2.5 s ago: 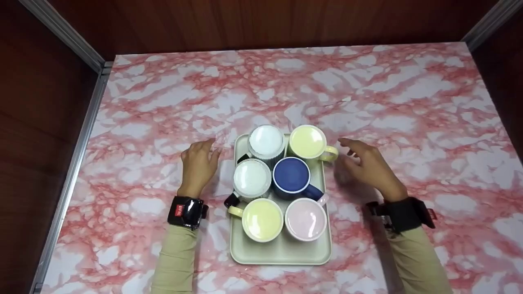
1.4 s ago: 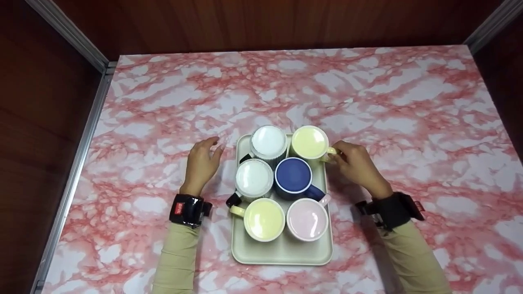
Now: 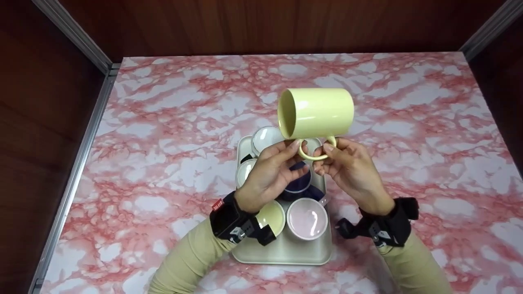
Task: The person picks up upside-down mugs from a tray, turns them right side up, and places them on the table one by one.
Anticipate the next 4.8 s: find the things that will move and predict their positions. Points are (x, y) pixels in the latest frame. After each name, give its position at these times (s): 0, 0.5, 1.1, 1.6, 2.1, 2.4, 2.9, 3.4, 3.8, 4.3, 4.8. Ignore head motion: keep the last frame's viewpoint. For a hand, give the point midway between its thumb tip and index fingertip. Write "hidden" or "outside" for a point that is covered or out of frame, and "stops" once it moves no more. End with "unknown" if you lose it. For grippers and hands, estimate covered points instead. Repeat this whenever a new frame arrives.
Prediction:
yellow mug: (316, 114) (298, 113) (214, 108) (218, 121) stops
left hand: (304, 141) (289, 147) (224, 129) (223, 136) (221, 136) (221, 134) (216, 141) (250, 154) (255, 154) (256, 152) (252, 141)
right hand: (326, 144) (313, 148) (371, 144) (375, 147) (373, 148) (369, 147) (370, 149) (366, 150) stops

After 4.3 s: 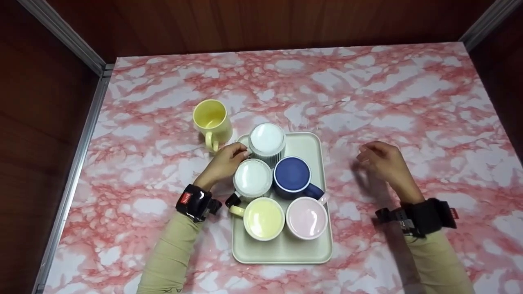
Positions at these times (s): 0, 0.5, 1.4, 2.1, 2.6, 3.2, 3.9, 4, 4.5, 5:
white ribbed mug with black handle: (267, 143) (263, 135) (298, 129) (304, 127) (285, 107) (267, 80) (252, 99) (251, 100) (247, 105) (241, 107)
left hand: (254, 151) (250, 140) (275, 144) (287, 149) (276, 136) (241, 144) (234, 155) stops
right hand: (365, 146) (363, 146) (308, 171) (307, 163) (300, 145) (277, 103) (258, 105) (257, 103) (252, 108) (245, 122)

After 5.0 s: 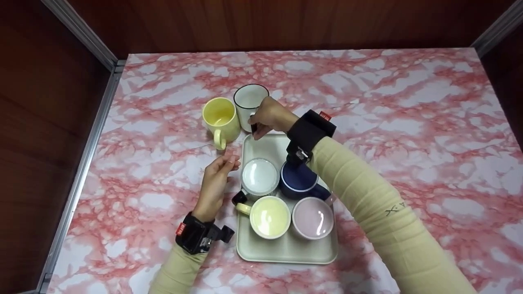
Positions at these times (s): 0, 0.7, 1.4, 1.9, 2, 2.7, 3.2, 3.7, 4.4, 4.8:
dark blue mug: (299, 179) (299, 179) (299, 179) (299, 179) (299, 179) (299, 179) (299, 176) (298, 174) (301, 166) (307, 146)
right hand: (254, 121) (259, 124) (283, 120) (314, 154) (318, 162) (328, 190) (328, 191) (327, 182) (331, 174) (330, 163)

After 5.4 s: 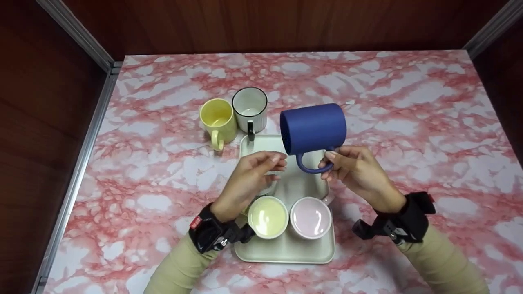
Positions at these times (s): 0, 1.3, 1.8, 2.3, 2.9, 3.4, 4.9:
dark blue mug: (313, 129) (311, 115) (300, 103) (293, 97) (289, 103) (285, 108) (285, 110)
left hand: (286, 156) (308, 140) (306, 126) (302, 114) (298, 115) (295, 123) (294, 118)
right hand: (329, 155) (323, 146) (351, 138) (355, 142) (358, 143) (361, 143) (356, 146)

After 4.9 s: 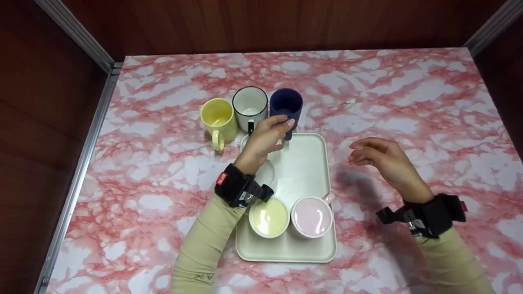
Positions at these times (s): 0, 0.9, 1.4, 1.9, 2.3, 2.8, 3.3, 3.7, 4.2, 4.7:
white ribbed mug with black handle: (266, 174) (266, 174) (259, 177) (259, 176) (260, 171) (259, 165) (261, 152) (274, 148) (288, 146) (293, 143)
left hand: (295, 117) (250, 167) (247, 193) (246, 190) (251, 184) (250, 173) (250, 164) (259, 164) (274, 163) (286, 164)
right hand: (357, 145) (356, 149) (354, 152) (354, 155) (353, 156) (352, 156) (344, 159) (323, 176) (300, 182) (307, 173)

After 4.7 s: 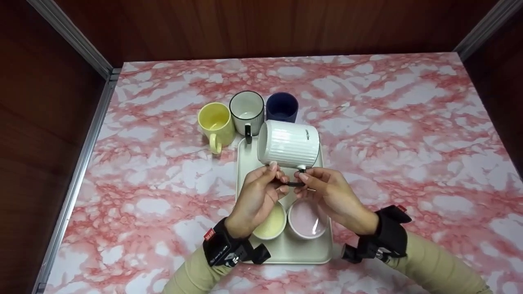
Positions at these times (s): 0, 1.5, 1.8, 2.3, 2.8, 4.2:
white ribbed mug with black handle: (288, 145) (330, 106) (331, 109) (322, 111) (316, 112) (316, 112)
left hand: (282, 165) (240, 163) (230, 167) (228, 172) (233, 172) (238, 174)
right hand: (303, 174) (340, 130) (338, 127) (326, 128) (319, 128) (324, 137)

